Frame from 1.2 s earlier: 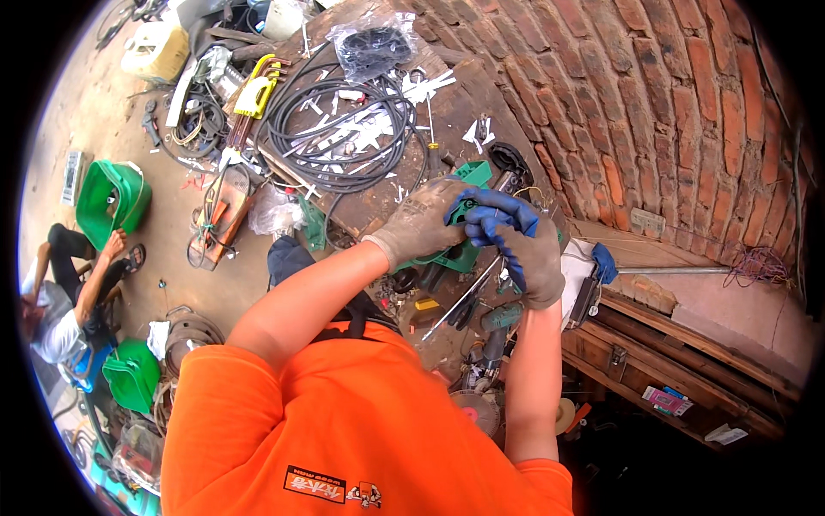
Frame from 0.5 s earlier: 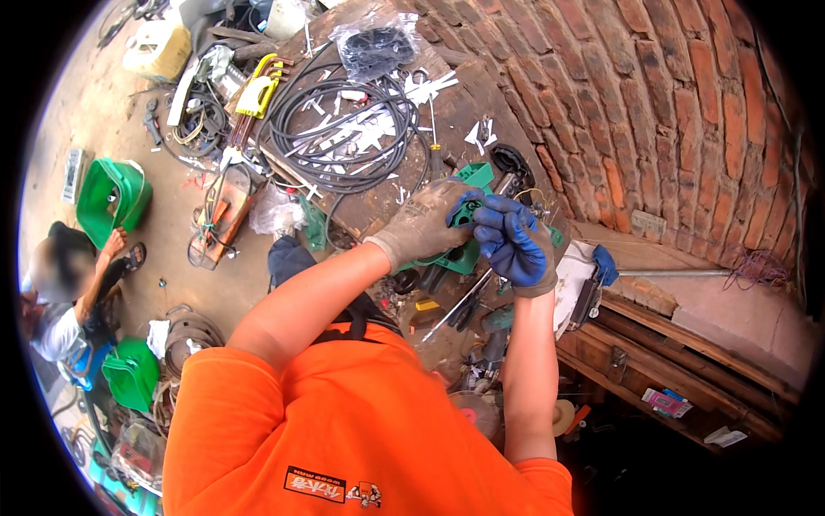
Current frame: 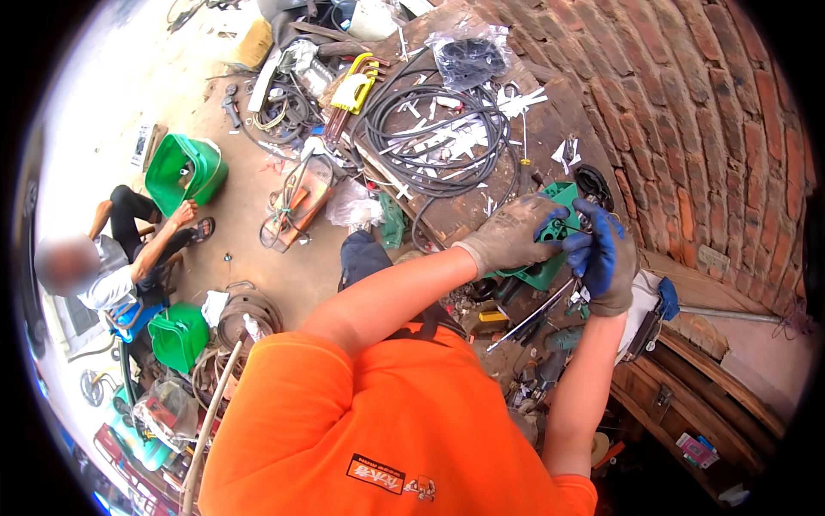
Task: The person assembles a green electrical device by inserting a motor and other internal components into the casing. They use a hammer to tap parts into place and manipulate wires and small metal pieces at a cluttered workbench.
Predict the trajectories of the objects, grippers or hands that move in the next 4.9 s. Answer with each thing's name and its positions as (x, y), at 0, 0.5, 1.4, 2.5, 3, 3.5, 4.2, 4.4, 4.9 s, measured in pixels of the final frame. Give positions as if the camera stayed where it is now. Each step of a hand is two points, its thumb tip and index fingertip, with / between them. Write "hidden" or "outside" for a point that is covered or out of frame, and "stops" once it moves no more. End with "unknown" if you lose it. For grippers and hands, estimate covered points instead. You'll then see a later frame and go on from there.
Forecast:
right hand: (596, 219)/(578, 210) (579, 226)/(581, 230) (598, 214)/(569, 219) (573, 232)/(567, 225) (576, 235)/(563, 228) (593, 237)/(563, 225) (568, 230)/(564, 232) (578, 216)/(567, 217) (593, 226)/(579, 213)

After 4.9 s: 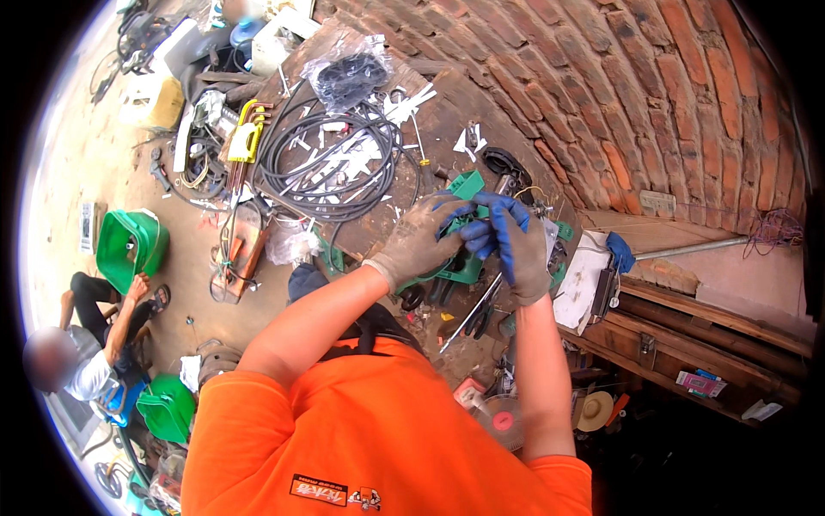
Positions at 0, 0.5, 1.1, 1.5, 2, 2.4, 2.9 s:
small green plastic housing part: (458, 223) (476, 225) hidden hidden hidden hidden hidden
right hand: (498, 208)/(483, 199) (485, 218)/(495, 228) (505, 235)/(501, 222) (493, 234)/(501, 225) (487, 231)/(496, 218) (486, 253)/(490, 220) (477, 233)/(494, 222)

